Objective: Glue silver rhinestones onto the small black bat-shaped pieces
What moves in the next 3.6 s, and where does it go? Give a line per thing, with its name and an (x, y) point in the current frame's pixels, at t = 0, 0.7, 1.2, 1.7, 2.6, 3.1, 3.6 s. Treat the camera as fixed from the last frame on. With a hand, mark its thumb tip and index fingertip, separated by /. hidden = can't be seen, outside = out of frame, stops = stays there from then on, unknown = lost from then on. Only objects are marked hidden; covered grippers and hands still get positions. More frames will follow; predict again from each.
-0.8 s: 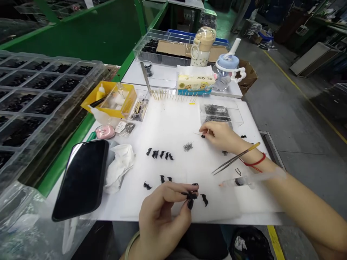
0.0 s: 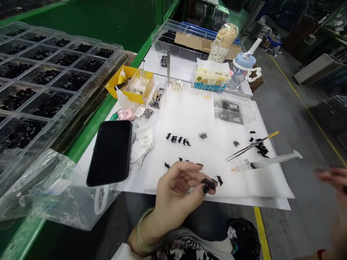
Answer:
wooden toothpick: hidden hidden hidden (230, 194) (218, 189) (218, 190) (213, 187)
small black bat-shaped piece: (209, 184) (215, 201) (221, 197) (210, 190) (208, 190) (207, 188) (206, 187)
left hand: (207, 184)/(201, 170) (217, 202)/(209, 183) (220, 208)/(227, 185) (216, 197)/(218, 181) (214, 202)/(212, 184) (215, 205)/(208, 184) (217, 205)/(205, 185)

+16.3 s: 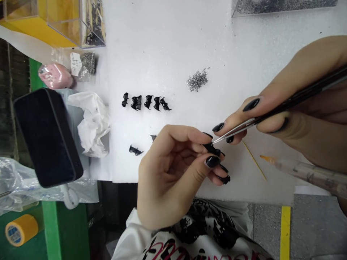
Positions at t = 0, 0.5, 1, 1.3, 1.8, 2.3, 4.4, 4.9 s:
metal tweezers with yellow end: hidden (281, 108) (286, 102) (289, 99) hidden hidden hidden (329, 38)
small black bat-shaped piece: (213, 149) (213, 150) (214, 150) (214, 151) (214, 149) hidden hidden (223, 136)
left hand: (218, 152)/(214, 143) (217, 152)/(215, 144) (215, 153)/(217, 146) (218, 155)/(216, 147) (213, 155)/(221, 137) (214, 150)/(231, 134) unknown

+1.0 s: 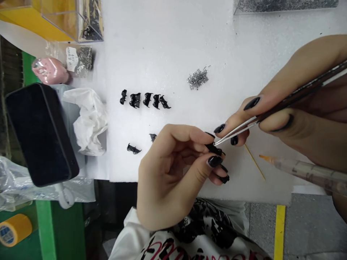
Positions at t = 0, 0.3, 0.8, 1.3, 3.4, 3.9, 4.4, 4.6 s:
metal tweezers with yellow end: (287, 102) (290, 98) hidden hidden hidden (330, 38) (237, 83) (221, 71)
small black bat-shaped piece: (214, 149) (214, 150) (214, 148) hidden hidden (223, 135) stops
left hand: (215, 152)/(217, 145) (217, 154)/(217, 146) (213, 154)/(221, 135) (214, 149)/(231, 133) unknown

